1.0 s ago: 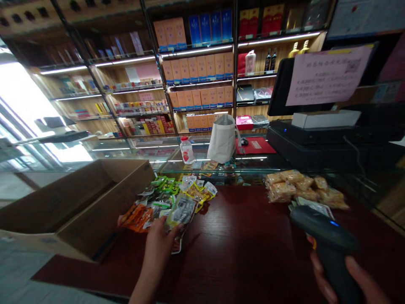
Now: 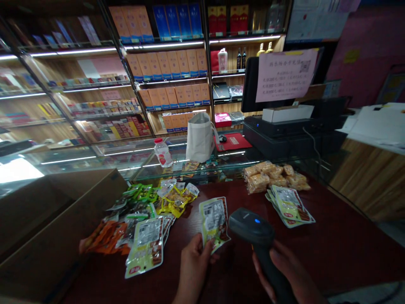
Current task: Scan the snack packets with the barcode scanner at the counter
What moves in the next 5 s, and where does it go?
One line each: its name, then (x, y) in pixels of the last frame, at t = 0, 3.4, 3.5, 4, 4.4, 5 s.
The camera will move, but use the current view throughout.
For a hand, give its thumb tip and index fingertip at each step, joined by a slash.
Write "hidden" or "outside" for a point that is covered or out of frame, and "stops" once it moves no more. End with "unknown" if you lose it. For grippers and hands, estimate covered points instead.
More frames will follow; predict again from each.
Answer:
black handheld barcode scanner: (254, 231) hidden hidden (278, 241) (269, 241) (329, 237)
pale green snack pouch: (214, 222) (260, 204) stops
pale green snack pouch: (146, 247) (188, 228) (208, 221) (232, 213) (231, 213) (243, 217)
left hand: (215, 238)/(212, 244) (186, 237)/(182, 231) (208, 231)/(203, 221) (231, 226)/(227, 221) (230, 227)/(227, 225) (244, 226)/(237, 220)

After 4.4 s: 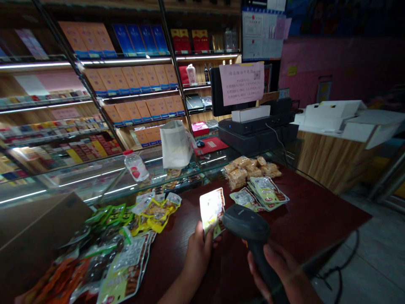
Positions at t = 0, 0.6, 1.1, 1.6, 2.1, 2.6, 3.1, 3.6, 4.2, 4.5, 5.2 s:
black handheld barcode scanner: (249, 225) (296, 207) (328, 213) (335, 227) (303, 221) (305, 223) (297, 225) (280, 229) (264, 238) (279, 227) (327, 218)
pale green snack pouch: (213, 211) (225, 212) (248, 198) (250, 204) (250, 204) (250, 204) (250, 204) (250, 204) (250, 204) (250, 204) hidden
pale green snack pouch: (125, 270) (125, 270) (125, 270) (125, 270) (128, 270) (128, 270) (141, 273) (204, 234) (212, 233) (219, 233) (253, 199)
left hand: (215, 228)/(212, 227) (228, 222)/(223, 219) (248, 200)/(249, 201) (232, 223)/(224, 227) (128, 286)/(106, 290) (132, 284)/(107, 290) (138, 291)/(126, 291) (201, 252)/(198, 257) (209, 253)/(207, 262) (217, 251)/(214, 257) (250, 202)/(243, 204)
right hand: (262, 242)/(251, 264) (304, 223)/(284, 226) (339, 233)/(310, 232) (346, 246)/(321, 251) (313, 237)/(293, 239) (315, 239)/(296, 244) (307, 238)/(288, 243) (296, 250)/(272, 252) (283, 258)/(260, 265) (296, 246)/(273, 250) (336, 235)/(313, 242)

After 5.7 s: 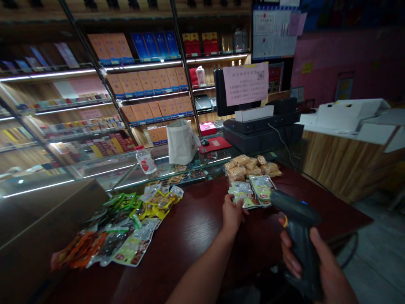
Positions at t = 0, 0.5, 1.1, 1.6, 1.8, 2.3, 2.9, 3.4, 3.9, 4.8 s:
black handheld barcode scanner: (297, 212) (300, 217) (275, 214) (280, 216) (272, 216) (261, 221) (251, 221) (247, 223) (248, 221) (273, 213)
pale green snack pouch: (137, 242) (137, 242) (164, 237) (187, 245) (190, 244) (215, 229) (216, 227) (217, 228) (216, 227) (226, 214)
left hand: (241, 199)/(236, 196) (217, 218)/(211, 207) (177, 255)/(170, 239) (183, 247)/(177, 234) (188, 247)/(180, 240) (213, 235)/(209, 235) (212, 237)/(209, 242) (213, 238)/(210, 242) (211, 238)/(207, 244) (224, 221)/(214, 225)
right hand: (304, 228)/(283, 228) (307, 234)/(288, 243) (283, 228)/(266, 232) (288, 230)/(273, 236) (282, 230)/(266, 237) (270, 233)/(254, 241) (259, 233)/(247, 242) (255, 234)/(242, 248) (258, 235)/(243, 242) (283, 228)/(266, 233)

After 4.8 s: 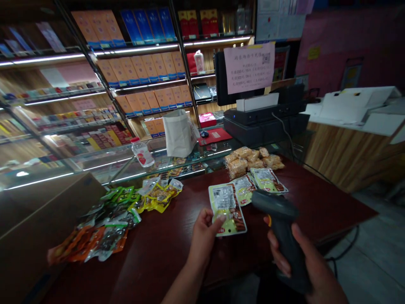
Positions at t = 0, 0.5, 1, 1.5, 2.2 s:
black handheld barcode scanner: (277, 209) (311, 206) (318, 210) (276, 198) (239, 190)
pale green snack pouch: (227, 209) (246, 186) stops
small yellow snack packet: hidden hidden hidden (159, 190) (178, 216)
left hand: (225, 216)/(215, 220) (245, 184)/(237, 190) (210, 197)/(207, 201) (165, 202)/(167, 193) (170, 230)/(173, 222)
right hand: (288, 226)/(269, 230) (318, 222)/(293, 222) (328, 228)/(304, 230) (283, 213)/(268, 217) (244, 199)/(237, 208)

